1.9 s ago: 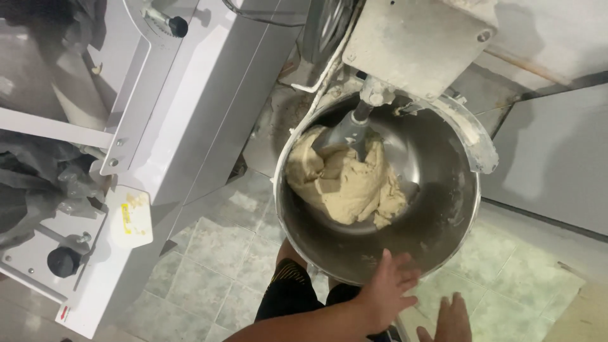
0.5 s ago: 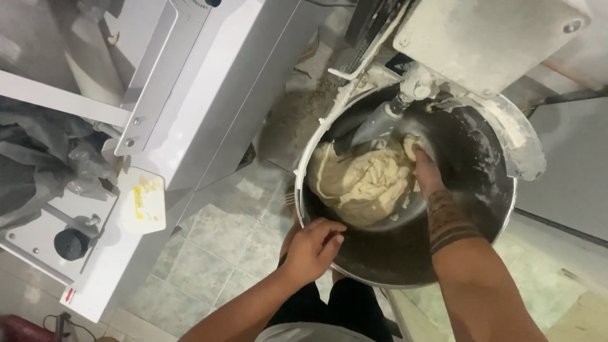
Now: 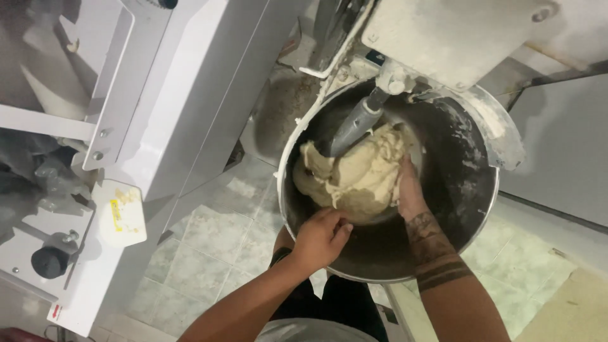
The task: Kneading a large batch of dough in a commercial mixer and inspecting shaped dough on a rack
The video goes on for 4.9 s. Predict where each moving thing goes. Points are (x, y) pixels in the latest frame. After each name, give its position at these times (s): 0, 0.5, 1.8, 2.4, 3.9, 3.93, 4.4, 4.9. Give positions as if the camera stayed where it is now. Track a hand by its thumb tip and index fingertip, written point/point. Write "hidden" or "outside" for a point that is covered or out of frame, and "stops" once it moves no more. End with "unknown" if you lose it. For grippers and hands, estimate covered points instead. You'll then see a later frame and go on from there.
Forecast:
large batch of pale dough: (359, 173) (365, 162) (344, 177) (344, 175) (352, 181) (352, 181) (354, 189) (358, 187)
left hand: (351, 226)/(350, 218) (381, 229)/(383, 221) (362, 268)/(358, 267) (387, 288)/(383, 283) (372, 257)/(369, 255) (373, 258)/(370, 256) (398, 272)/(389, 276) (383, 254)/(378, 249)
right hand: (406, 149)/(394, 152) (421, 180)/(394, 164) (406, 165)/(410, 158) (363, 204)/(376, 190) (394, 120)/(390, 123) (391, 122)/(389, 126) (390, 184)/(387, 196) (394, 172)/(403, 182)

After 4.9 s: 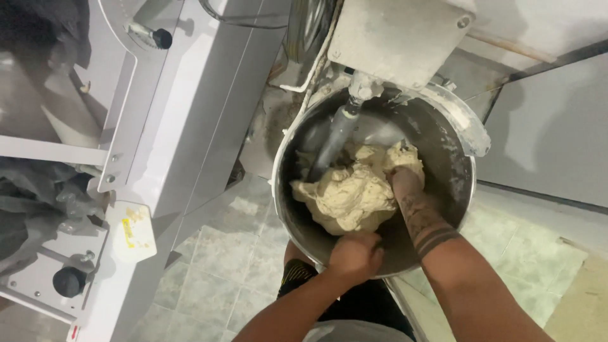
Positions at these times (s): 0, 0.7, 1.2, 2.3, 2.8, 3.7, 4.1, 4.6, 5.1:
large batch of pale dough: (355, 192) (369, 175) (370, 177) (369, 168) (366, 172) (365, 165) (358, 170) (353, 169) (346, 166)
left hand: (383, 251)/(378, 247) (381, 215)/(394, 186) (390, 200)/(405, 185) (339, 240)/(341, 222) (346, 246)/(344, 237) (339, 250)/(336, 246) (337, 243)/(330, 238) (358, 251)/(350, 251) (387, 273)/(378, 266)
right hand: (389, 175)/(399, 184) (391, 217)/(392, 209) (372, 258)/(379, 240) (366, 197)/(401, 167) (394, 180)/(392, 152) (368, 207)/(377, 181) (367, 202)/(369, 171) (406, 169)/(404, 188) (391, 161)/(372, 169)

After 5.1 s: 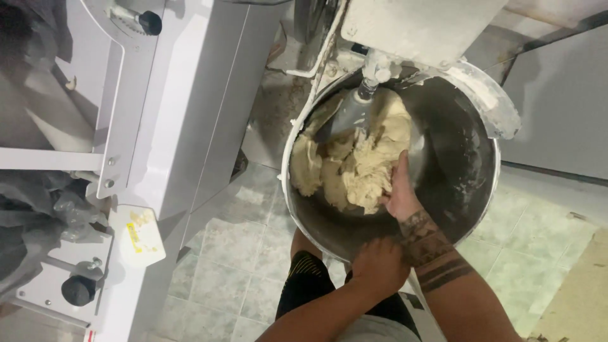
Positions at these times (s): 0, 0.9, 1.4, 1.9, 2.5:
large batch of pale dough: (361, 160) (344, 173) (347, 164) (352, 169) (350, 172)
left hand: (405, 266)/(394, 259) (359, 235)/(353, 231) (378, 238)/(371, 237) (389, 243)/(387, 241) (360, 233)/(352, 237)
right hand: (408, 151)/(386, 159) (386, 166)/(386, 168) (404, 140)/(386, 146) (409, 181)/(407, 173) (404, 148)/(391, 162)

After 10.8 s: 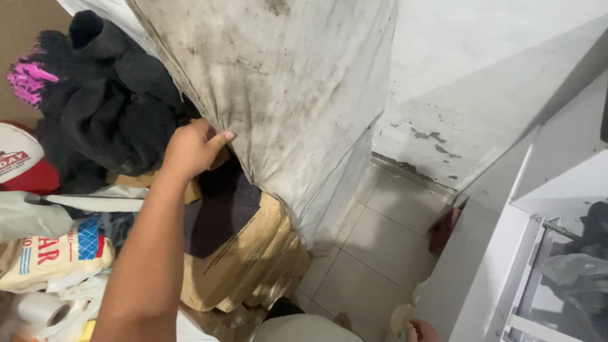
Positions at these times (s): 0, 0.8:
stained white cloth rack cover: (290, 105) (378, 159)
left hand: (230, 136)/(213, 134) (415, 130)/(379, 142)

